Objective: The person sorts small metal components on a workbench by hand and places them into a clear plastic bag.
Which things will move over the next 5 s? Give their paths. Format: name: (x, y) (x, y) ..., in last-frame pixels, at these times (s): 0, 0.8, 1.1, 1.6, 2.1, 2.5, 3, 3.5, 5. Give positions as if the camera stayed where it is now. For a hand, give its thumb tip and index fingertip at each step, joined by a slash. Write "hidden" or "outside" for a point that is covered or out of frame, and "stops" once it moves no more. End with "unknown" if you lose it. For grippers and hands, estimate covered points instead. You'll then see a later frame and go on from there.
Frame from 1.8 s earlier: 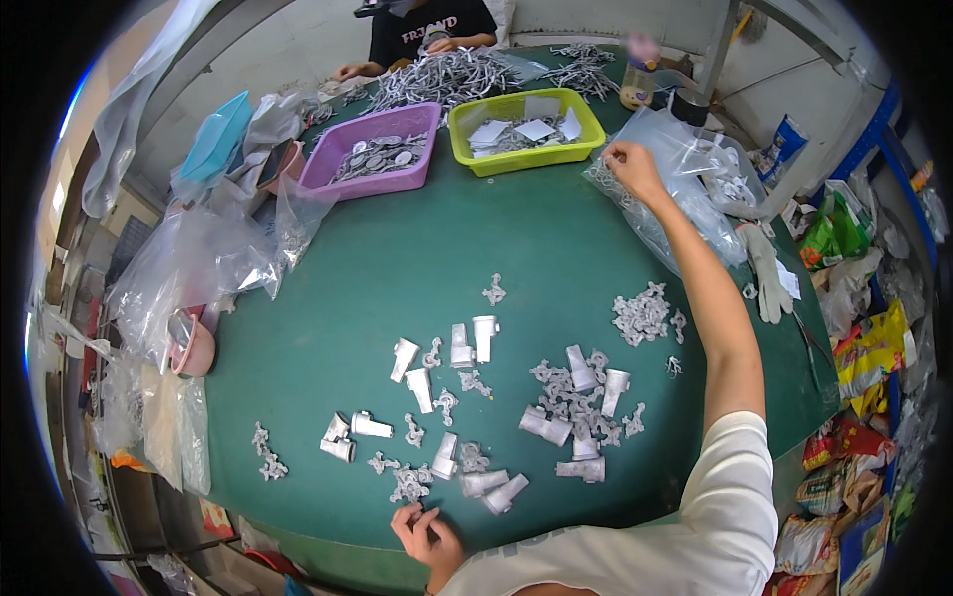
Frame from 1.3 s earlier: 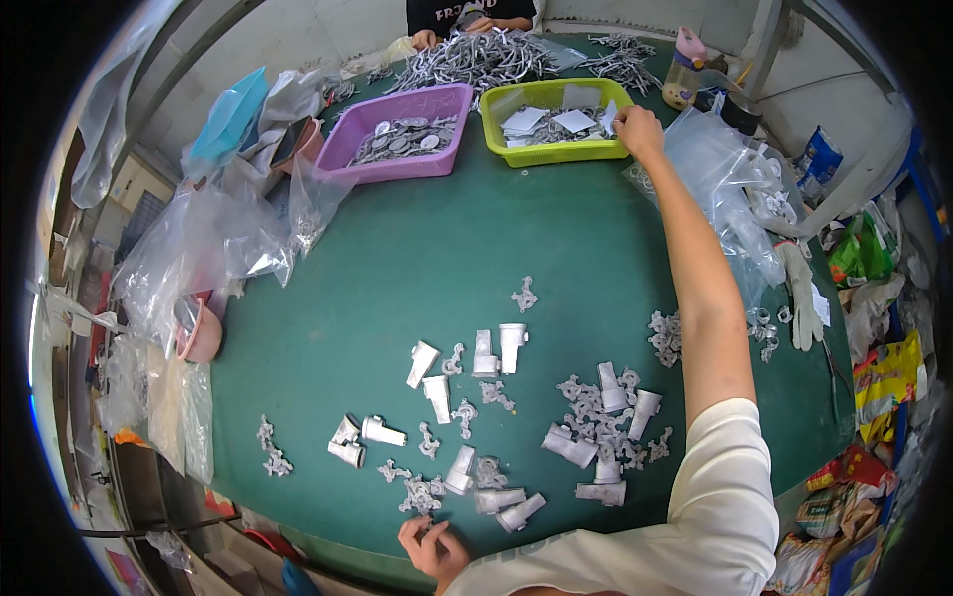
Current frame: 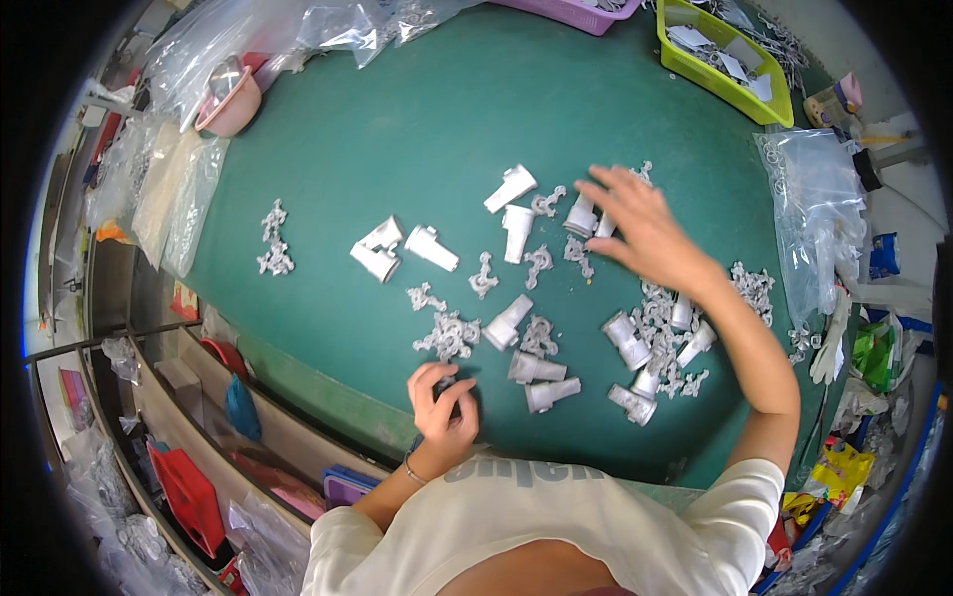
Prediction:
small grey metal brackets: (643, 174) (642, 218) (542, 396) (524, 445) (505, 411) (472, 430) (477, 414) (484, 421) (485, 425)
silver tapered metal tube: (606, 223) (611, 244) stops
silver tapered metal tube: (695, 344) (695, 344) (695, 344) (695, 344) (695, 344) (695, 344) (695, 344) (695, 344) (708, 322)
small grey metal bracket: (539, 337) (539, 337) (539, 337) (539, 337) (539, 337) (570, 325) (534, 403) hidden hidden
left hand: (460, 389)/(468, 382) (459, 385)/(468, 381) (511, 418)/(510, 391) (505, 450)/(498, 434) (479, 414)/(488, 416) (450, 401)/(456, 417) (508, 417)/(519, 389) (483, 395)/(498, 387) (515, 427)/(524, 400)
right hand: (596, 241)/(587, 192) (665, 208)/(644, 199) (585, 395)/(553, 358) (565, 446)/(537, 407) (567, 369)/(565, 375) (581, 340)/(572, 341) (542, 416)/(531, 404) (566, 335)/(565, 317) (714, 329)/(726, 306)

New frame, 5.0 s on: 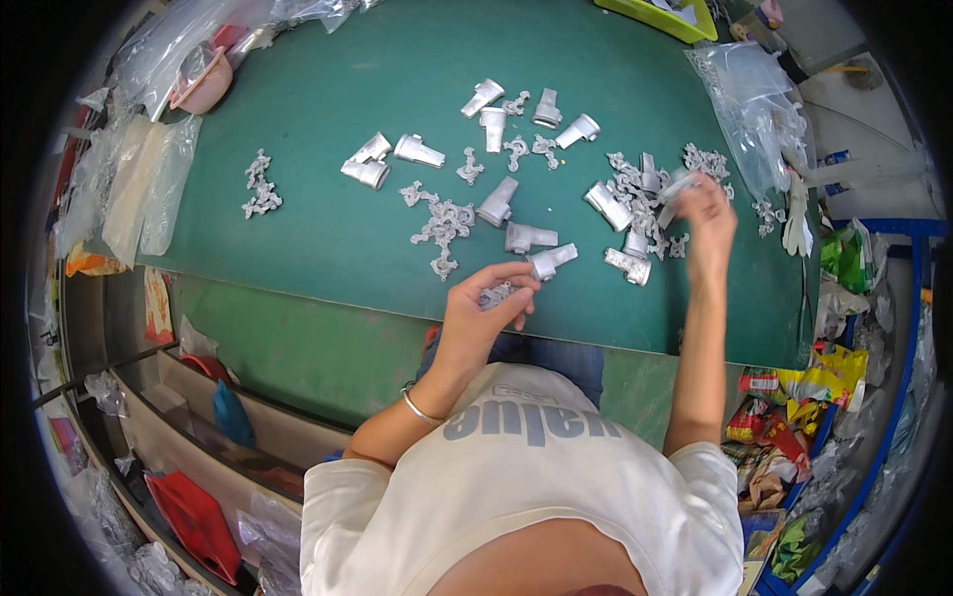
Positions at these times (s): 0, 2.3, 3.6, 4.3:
small grey metal brackets: (497, 295) (563, 283) (586, 286) (579, 285)
silver tapered metal tube: (677, 186) (678, 212) stops
small grey metal bracket: hidden (616, 280) (634, 304) (636, 302)
left hand: (526, 294)/(529, 268) (596, 283)/(604, 260) (620, 293)/(627, 275) (616, 292)/(618, 279)
right hand: (684, 193)/(690, 176) (646, 283)/(621, 291) (629, 321)/(626, 298) (640, 320)/(648, 295)

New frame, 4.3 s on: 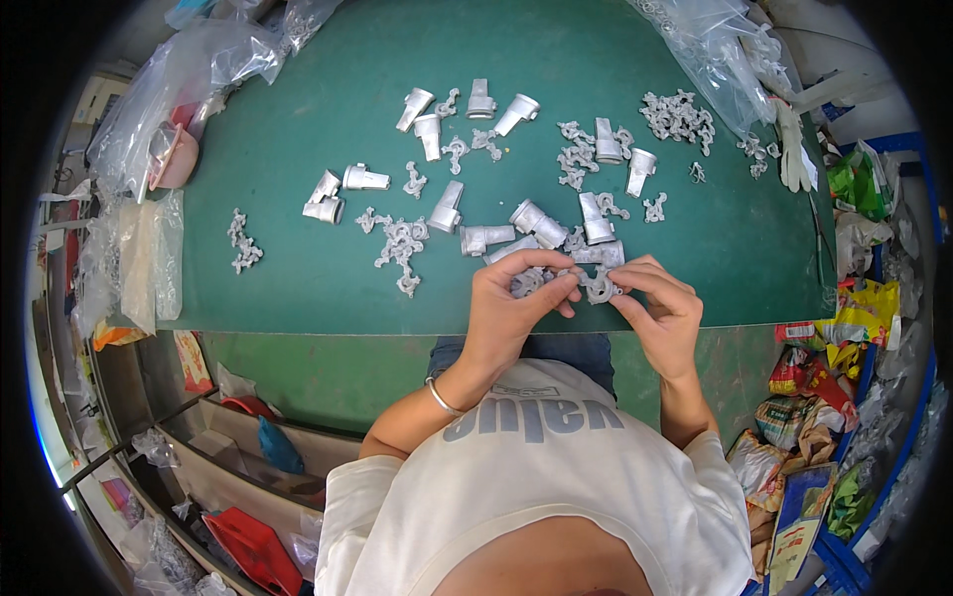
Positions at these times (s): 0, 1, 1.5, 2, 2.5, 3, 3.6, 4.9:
small grey metal brackets: (529, 280) (519, 301) (524, 286) (521, 291) (543, 302) (540, 305) (610, 336) (555, 281)
silver tapered metal tube: (640, 170) (640, 170) (640, 170) (640, 170) (640, 170) (640, 170) (640, 170) (650, 213)
small grey metal bracket: hidden (578, 245) (581, 279) (588, 287) (621, 298) (611, 299) (742, 334) hidden
left hand: (570, 279)/(572, 264) (517, 283)/(534, 254) (557, 280)/(563, 251) (562, 293)/(566, 270) (595, 317)/(590, 291) (580, 312)/(580, 298) (638, 325)/(640, 315) (584, 275)/(594, 263)
right hand: (610, 302)/(611, 274) (578, 256)/(583, 229) (591, 305)/(593, 261) (595, 310)/(593, 259) (627, 323)/(625, 264) (623, 310)/(618, 283) (749, 340)/(740, 338) (630, 195)/(640, 165)

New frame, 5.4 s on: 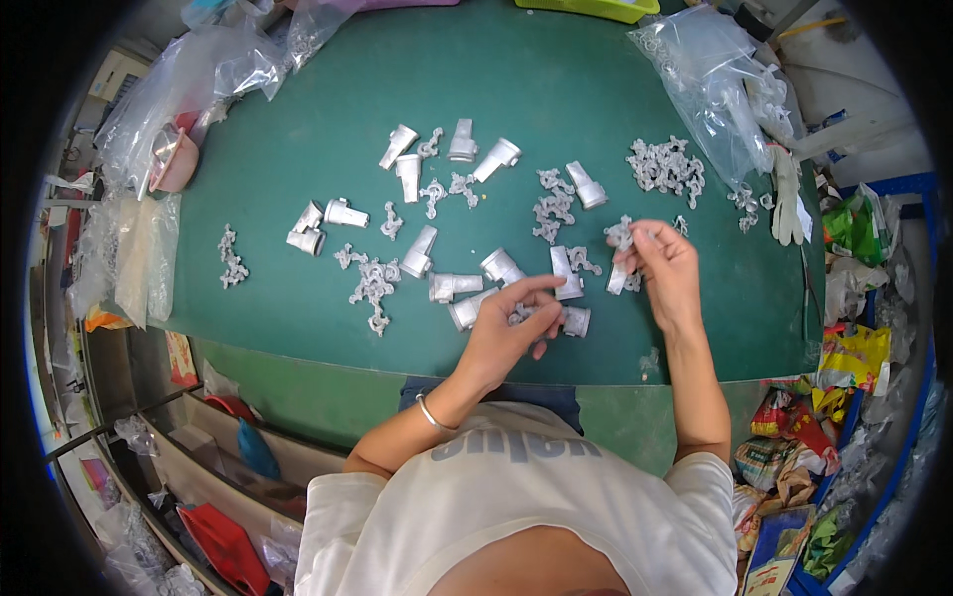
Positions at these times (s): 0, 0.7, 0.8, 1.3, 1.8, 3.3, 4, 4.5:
small grey metal brackets: (523, 313) (540, 319) (539, 319) (541, 327) (549, 328) (564, 343) (566, 356) (580, 383)
small grey metal bracket: (621, 234) (592, 317) (595, 319) (606, 329) (650, 287) hidden hidden hidden
small grey metal bracket: (634, 280) (634, 280) (634, 280) (634, 280) (634, 280) (626, 328) (628, 355) (642, 379)
left hand: (556, 311)/(564, 284) (576, 322)/(585, 301) (575, 322)/(581, 301) (580, 330)/(584, 302) (581, 328)/(589, 301) (601, 345)/(608, 321) (601, 352)/(612, 346) (617, 363)/(635, 360)
right hand: (637, 230)/(626, 230) (603, 334)/(610, 319) (605, 335)/(613, 320) (609, 344)/(625, 331) (654, 303)/(663, 297) (654, 310)/(652, 339) (655, 350)/(650, 364) (656, 391)/(658, 394)

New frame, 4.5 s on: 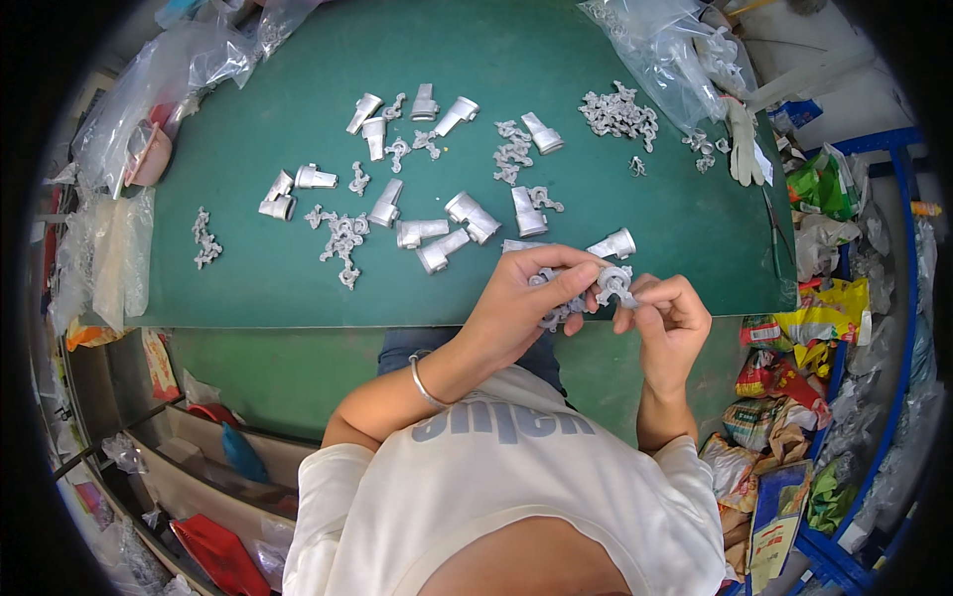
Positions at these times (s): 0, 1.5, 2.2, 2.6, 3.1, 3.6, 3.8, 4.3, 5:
small grey metal brackets: (552, 295) (519, 320) (511, 255) (514, 264) (526, 269) (517, 274) (495, 268) (496, 266) (481, 240)
small grey metal bracket: (545, 200) (545, 200) (565, 245) (567, 267) (584, 275) (649, 135) hidden hidden hidden
small grey metal bracket: hidden hidden hidden hidden hidden hidden hidden (522, 151) (532, 214)
left hand: (587, 267)/(605, 269) (544, 295)/(554, 286) (547, 256)/(551, 236) (549, 271)/(558, 245) (559, 280)/(571, 251) (547, 271)/(551, 241) (524, 263)/(527, 236) (522, 260)/(525, 233) (506, 215)/(518, 204)
right hand: (631, 298)/(635, 302) (599, 244)/(605, 215) (583, 261)/(587, 249) (592, 302)/(586, 287) (590, 303)/(604, 288) (657, 134)/(651, 136) (629, 141)/(643, 123) (541, 163)/(536, 150) (560, 222)/(544, 236)

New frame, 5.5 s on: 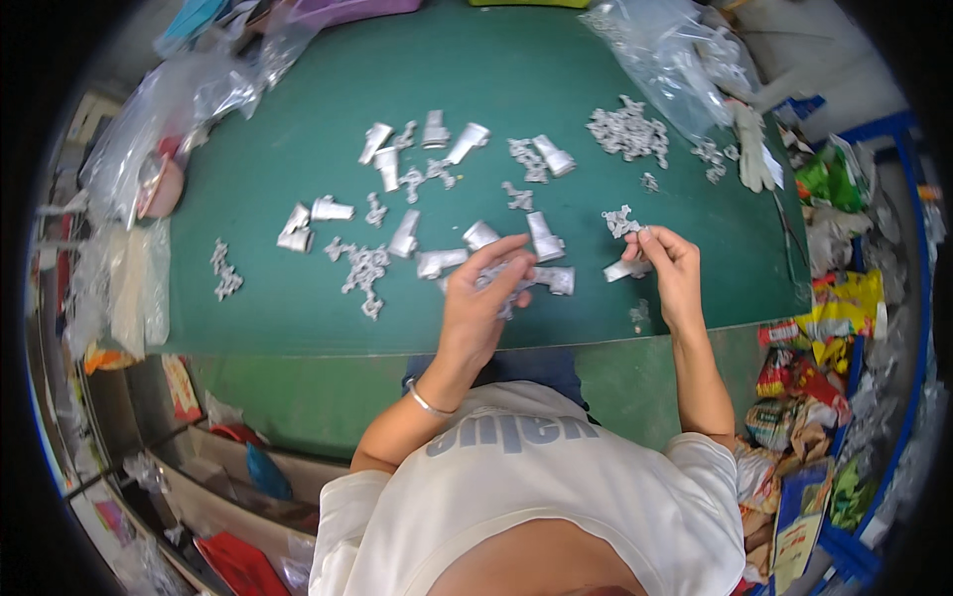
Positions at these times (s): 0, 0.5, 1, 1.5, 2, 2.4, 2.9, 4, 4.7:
small grey metal brackets: (499, 280) (516, 300) (521, 303) (508, 300) (508, 300) (513, 297) (503, 291) (485, 287) (493, 287)
small grey metal bracket: (621, 222) (772, 330) (656, 138) hidden hidden hidden hidden hidden hidden
small grey metal bracket: (517, 197) (517, 197) (517, 197) (517, 197) (517, 197) (517, 197) (525, 195) (587, 181) hidden
small clump of metal scraps: (649, 182) (649, 182) (649, 182) (649, 179) (729, 201) stops
left hand: (522, 261)/(527, 240) (532, 275)/(534, 254) (538, 285)/(541, 266) (525, 285)/(529, 267) (523, 278)/(533, 264) (527, 279)/(534, 266) (522, 275)/(530, 260) (505, 257)/(511, 240) (509, 264)/(517, 252)
right hand: (641, 234)/(627, 241) (771, 342)/(764, 334) (656, 143)/(660, 150) (627, 200)/(639, 187) (722, 210)/(735, 200) (549, 212)/(541, 192) (549, 195)/(533, 182) (609, 192)/(608, 182) (555, 177)/(551, 162)

